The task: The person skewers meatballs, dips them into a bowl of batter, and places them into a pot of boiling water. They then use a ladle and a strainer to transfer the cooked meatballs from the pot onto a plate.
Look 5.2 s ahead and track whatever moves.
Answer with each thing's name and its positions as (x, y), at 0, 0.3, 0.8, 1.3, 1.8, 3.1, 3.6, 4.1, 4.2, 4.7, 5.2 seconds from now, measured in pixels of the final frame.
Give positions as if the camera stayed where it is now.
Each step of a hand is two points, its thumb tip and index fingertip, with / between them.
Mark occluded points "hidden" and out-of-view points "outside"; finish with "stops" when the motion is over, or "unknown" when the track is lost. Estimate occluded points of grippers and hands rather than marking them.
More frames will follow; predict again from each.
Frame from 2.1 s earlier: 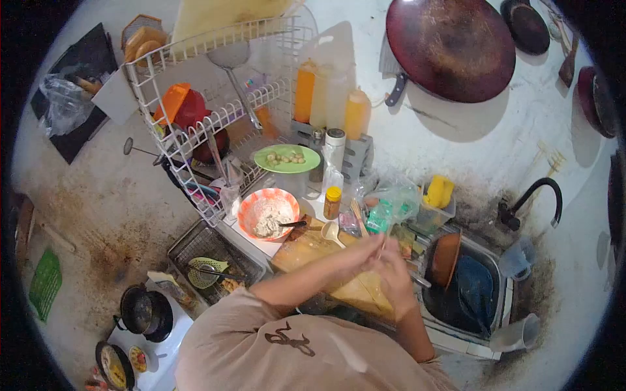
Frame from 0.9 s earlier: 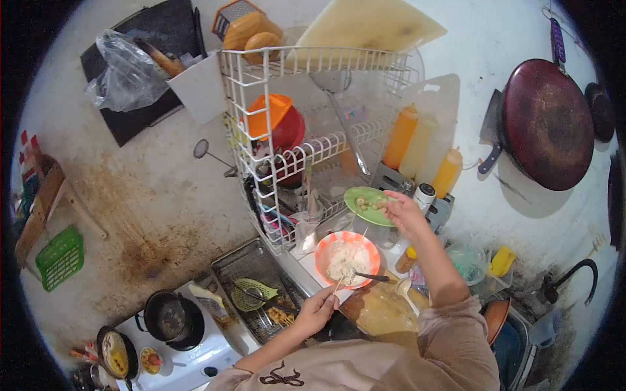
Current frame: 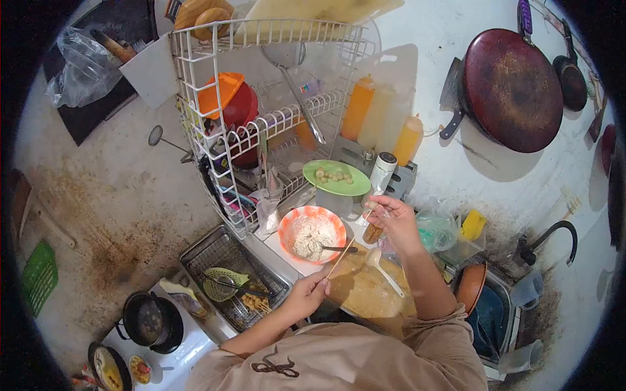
bamboo skewer: (343, 253) (343, 258) (336, 257) (317, 232) (300, 219) (352, 248) (346, 254) (341, 257) (338, 257) (307, 233) (300, 227)
small pale meatball: (371, 205) (369, 218) (348, 234) (322, 219) (302, 213) (358, 235) (353, 244) (352, 245) (344, 242) (311, 225) (304, 218)
small pale meatball: hidden hidden hidden hidden (345, 174) (376, 213) (371, 231) (360, 241) (358, 244) (316, 219) (310, 211)
left hand: (327, 281)/(336, 268) (326, 286)/(335, 273) (321, 287)/(328, 274) (303, 270)/(309, 256) (286, 264)/(290, 254) (329, 286)/(338, 268) (306, 288)/(321, 274) (311, 288)/(323, 276) (311, 285)/(322, 272) (288, 271)/(295, 262) (281, 266)/(288, 255)
right hand: (375, 207)/(371, 198) (371, 223)/(365, 209) (354, 237)/(348, 227) (335, 203)/(332, 182) (344, 177)/(346, 173) (377, 219)/(372, 212) (374, 235)/(368, 227) (364, 245)/(359, 235) (362, 244)/(356, 231) (345, 181)/(342, 171) (337, 175)/(341, 172)

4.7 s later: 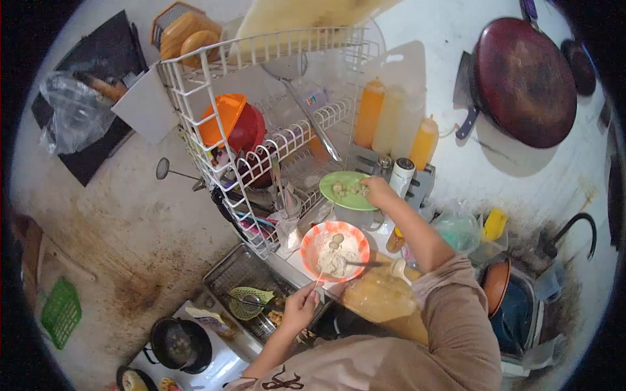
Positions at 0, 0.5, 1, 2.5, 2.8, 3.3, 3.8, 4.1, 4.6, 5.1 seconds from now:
bamboo skewer: (330, 254) (333, 248) (350, 246) (353, 248) (352, 257) (339, 258) (326, 191) (335, 190) stops
bundle of bamboo skewers: (426, 260) (426, 260) (426, 260) (426, 260) (426, 260) (426, 260) (426, 260) (425, 255) (441, 262) (424, 266)
small pale meatball: (334, 245) (326, 239) (350, 236) (364, 244) (366, 252) (363, 251) (366, 194) hidden hidden hidden
small pale meatball: (337, 239) (331, 232) (354, 230) (369, 237) (371, 246) (367, 243) (371, 186) hidden hidden hidden
small pale meatball: hidden hidden (360, 196) (378, 229) (376, 239) (371, 235) (378, 180) hidden hidden hidden
left hand: (314, 294)/(319, 283) (306, 289)/(312, 277) (324, 282)/(330, 273) (334, 298)/(342, 280) (331, 305)/(343, 287) (342, 302)/(348, 293) (342, 224)/(341, 220) (351, 210)/(352, 199) (418, 266)/(418, 246) (437, 276)/(436, 279)
right hand: (363, 194)/(360, 183) (355, 188)/(358, 184) (360, 204)/(355, 190) (379, 225)/(374, 219) (378, 240)/(373, 231) (396, 234)/(396, 215) (457, 253)/(453, 249) (433, 273)/(433, 269) (444, 276)/(444, 275) (436, 299)/(436, 299)

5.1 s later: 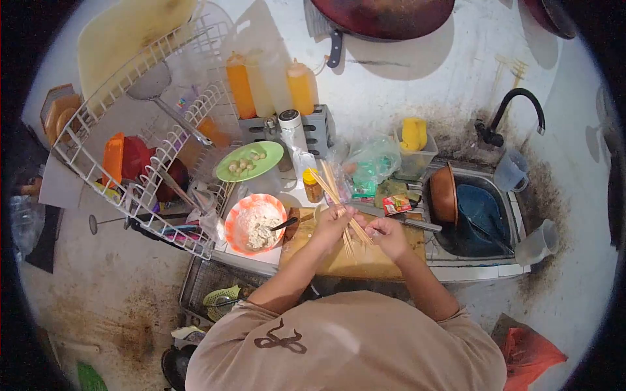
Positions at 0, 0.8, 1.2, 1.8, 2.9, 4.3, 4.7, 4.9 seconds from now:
bamboo skewer: (350, 221) (394, 219) (415, 211) (264, 267) (249, 217) (283, 240) (268, 246) (252, 246)
bundle of bamboo skewers: (338, 203) (344, 186) (361, 193) hidden hidden (334, 200) stops
small pale meatball: hidden hidden hidden (261, 150) (252, 170) (288, 215) (263, 225) (250, 224)
left hand: (351, 208)/(355, 212) (354, 180)/(352, 186) (359, 178)/(352, 179) (259, 276)/(264, 264) (242, 267)/(243, 252) (279, 281)/(281, 265) (268, 275)/(270, 261) (254, 279)/(255, 264)
right hand: (366, 232)/(367, 232) (421, 245)/(421, 241) (445, 214)/(441, 210) (263, 151)/(257, 149) (256, 174)/(246, 165) (291, 219)/(282, 208) (273, 230)/(268, 202) (262, 181)/(255, 160)

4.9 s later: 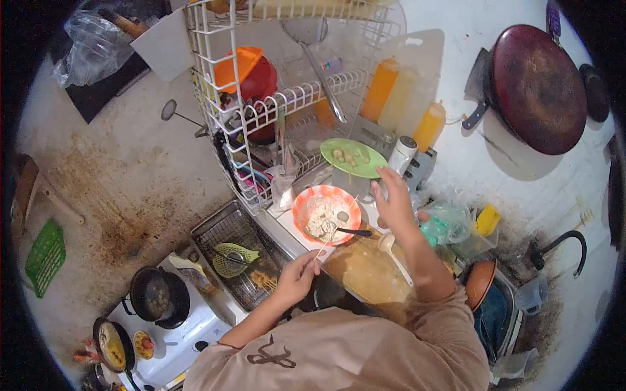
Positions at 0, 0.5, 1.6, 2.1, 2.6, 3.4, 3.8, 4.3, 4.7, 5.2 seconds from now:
bamboo skewer: (331, 237) (309, 224) (360, 240) (356, 248) (348, 253) (312, 238) (314, 226) (339, 222) (331, 222) (357, 235)
small pale meatball: (342, 216) (317, 209) (373, 227) (369, 234) (358, 239) (320, 225) (320, 214) (348, 212) (340, 211) (368, 223)
small pale meatball: hidden (358, 153) (400, 209) (390, 214) (370, 232) (324, 219) (325, 207) (354, 206) (346, 205) (373, 218)
small pale meatball: hidden hidden hidden hidden hidden hidden hidden hidden (367, 161) (398, 201)
left hand: (313, 266)/(322, 253) (288, 256)/(296, 243) (334, 265)/(343, 255) (325, 277)/(339, 265) (315, 283)/(331, 268) (289, 272)/(298, 259) (289, 260)/(298, 246) (311, 255)/(320, 242) (305, 257)/(315, 243) (323, 269)/(336, 254)
right hand: (377, 187)/(382, 167) (359, 154)/(357, 149) (399, 210)/(395, 200) (389, 219)/(387, 209) (377, 233)/(373, 221) (353, 162)/(356, 155) (356, 164)/(358, 157) (353, 166)/(356, 162) (367, 168)/(362, 155) (400, 208)/(398, 191)

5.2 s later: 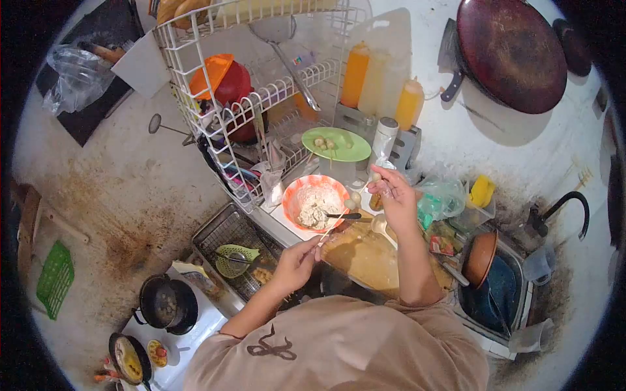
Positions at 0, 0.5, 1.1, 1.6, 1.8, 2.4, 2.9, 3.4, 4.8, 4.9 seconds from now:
bamboo skewer: (341, 216) (355, 226) (359, 232) (336, 237) (327, 231) (298, 209) (313, 155) (338, 132) (332, 150) (332, 150)
bamboo skewer: hidden hidden hidden hidden hidden hidden hidden hidden (445, 223) (430, 234)
small pale meatball: (350, 203) (366, 214) (369, 222) (344, 226) (332, 221) (305, 198) (323, 139) (350, 124) hidden hidden
small pale meatball: (355, 197) (373, 209) (376, 217) (350, 220) (338, 214) (309, 191) (328, 132) (355, 123) hidden hidden
small pale meatball: (376, 177) (391, 193) (387, 211) (356, 214) (342, 206) (313, 185) (332, 126) (359, 121) hidden hidden
left hand: (312, 253)/(323, 237) (324, 261)/(336, 246) (326, 271)/(342, 250) (310, 275)/(321, 260) (307, 273)/(315, 260) (285, 236)/(285, 228) (296, 186)/(301, 170) (325, 153)/(330, 139) (433, 229)/(437, 212) (435, 248)/(442, 239)
right hand: (379, 184)/(374, 167) (396, 204)/(387, 184) (394, 218)/(387, 199) (362, 219)/(357, 201) (361, 208)/(376, 185) (401, 225)/(398, 226) (429, 236)/(430, 226) (420, 226)/(421, 227) (462, 254)/(459, 251) (439, 253)/(434, 247)

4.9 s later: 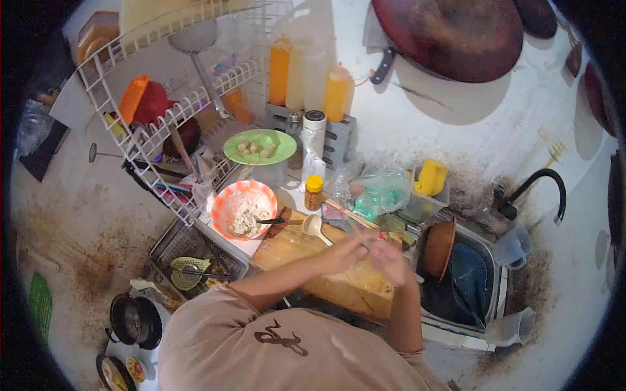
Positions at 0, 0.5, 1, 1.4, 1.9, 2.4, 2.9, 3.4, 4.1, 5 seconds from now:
bamboo skewer: (360, 235) (208, 226) (195, 221) (219, 193) (234, 193) (198, 220) (242, 277) (228, 306) (222, 333) (230, 329)
small pale meatball: hidden hidden (254, 139) (229, 134) (241, 155) (249, 175) (245, 195) (219, 231) (192, 266) (211, 281)
left hand: (365, 250)/(374, 239) (205, 237)/(213, 234) (196, 239)/(203, 230) (208, 225)/(209, 209) (216, 232)/(220, 212) (201, 235)/(203, 234) (235, 273)/(244, 262) (231, 324)/(226, 291) (227, 348)/(217, 314) (235, 339)/(229, 308)
right hand: (373, 254)/(367, 248) (258, 140)/(258, 135) (255, 143)/(256, 142) (231, 132)/(231, 126) (243, 156)/(243, 148) (252, 177)/(251, 170) (251, 195)/(247, 186) (224, 233)/(219, 221) (196, 270)/(191, 260) (224, 282)/(201, 280)

